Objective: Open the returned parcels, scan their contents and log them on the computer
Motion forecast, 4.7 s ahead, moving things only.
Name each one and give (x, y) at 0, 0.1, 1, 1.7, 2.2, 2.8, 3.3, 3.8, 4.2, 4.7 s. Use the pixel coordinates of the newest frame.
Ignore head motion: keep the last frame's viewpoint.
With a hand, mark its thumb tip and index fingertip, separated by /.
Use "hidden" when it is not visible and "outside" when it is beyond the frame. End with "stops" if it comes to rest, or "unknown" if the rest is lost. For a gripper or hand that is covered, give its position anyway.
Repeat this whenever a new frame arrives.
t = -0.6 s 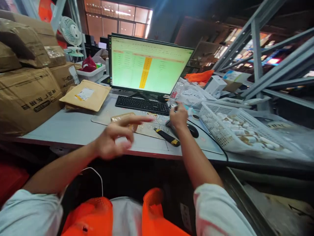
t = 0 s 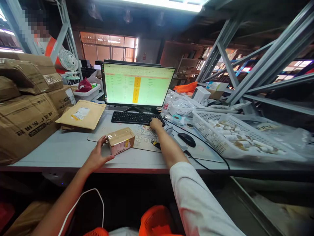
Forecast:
small taped cardboard box: (121, 141) (120, 140) (112, 138) (111, 138) (116, 141) (118, 143) (117, 143) (119, 149) (120, 150) (119, 147)
black and yellow utility knife: (158, 145) (158, 145) (139, 159) (134, 156) (142, 146) (141, 147) (143, 156) (125, 143) (119, 141) (150, 147)
left hand: (113, 155)/(105, 135) (115, 154)/(105, 134) (113, 149)/(113, 133) (111, 146)/(108, 132) (108, 157)/(101, 138) (111, 159)/(105, 138) (111, 158)/(104, 140) (109, 162)/(108, 141) (108, 162)/(109, 144) (109, 161)/(105, 138)
right hand: (152, 125)/(152, 121) (150, 125)/(150, 120) (133, 147)/(128, 139) (124, 144)/(120, 140) (133, 137)/(134, 137) (129, 134)/(133, 139) (131, 143)/(136, 148) (113, 139)/(118, 138) (106, 144)/(111, 143) (143, 146)/(147, 146)

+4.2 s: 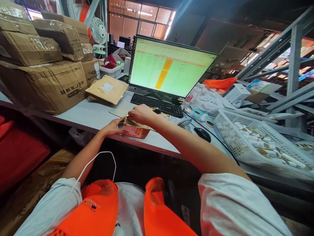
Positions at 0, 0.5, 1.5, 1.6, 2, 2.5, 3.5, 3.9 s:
small taped cardboard box: (136, 128) (136, 125) (138, 125) (139, 125) (138, 122) (136, 122) (135, 125) (134, 118)
black and yellow utility knife: (147, 114) (171, 129) (177, 136) stops
left hand: (127, 133)/(129, 119) (129, 132)/(127, 113) (138, 124)/(136, 123) (139, 124)/(136, 123) (138, 124)/(138, 121) (135, 131)/(136, 126) (137, 121)/(133, 122) (133, 124)/(130, 116)
right hand: (130, 117)/(133, 118) (160, 128)/(164, 129) (138, 115)/(138, 115) (138, 111)/(140, 113) (138, 109)/(139, 114) (138, 109)/(139, 113) (139, 108)/(139, 112) (147, 123)/(136, 121)

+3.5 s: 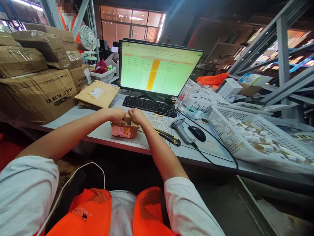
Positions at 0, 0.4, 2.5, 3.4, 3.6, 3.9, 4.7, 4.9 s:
small taped cardboard box: (125, 128) (122, 122) (241, 126) hidden hidden hidden hidden hidden
grey handheld barcode scanner: (182, 130) (182, 130) (182, 130) (182, 130) (182, 127) (179, 128) (136, 129) (127, 129)
left hand: (126, 124)/(122, 126) (120, 128)/(117, 120) unknown
right hand: (128, 110)/(129, 114) (136, 125)/(125, 124) (261, 170)/(259, 140) (231, 108)/(239, 96) (176, 122)/(181, 117) (173, 125)/(181, 122) (135, 134)/(138, 129) (126, 134)/(130, 128)

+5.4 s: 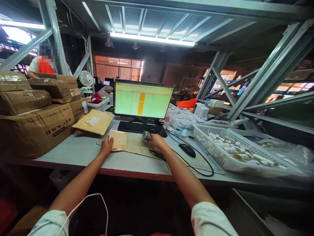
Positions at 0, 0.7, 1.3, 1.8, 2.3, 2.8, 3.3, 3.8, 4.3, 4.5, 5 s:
grey handheld barcode scanner: (150, 138) (164, 144) stops
bunch of flat tan packets: (118, 141) (130, 155) stops
black computer mouse: (187, 150) (186, 142) (186, 148) stops
left hand: (113, 137)/(113, 138) (124, 141)/(122, 143) (130, 131)/(128, 127) stops
right hand: (148, 142)/(150, 139) (177, 141)/(179, 138) (183, 148)/(183, 144) stops

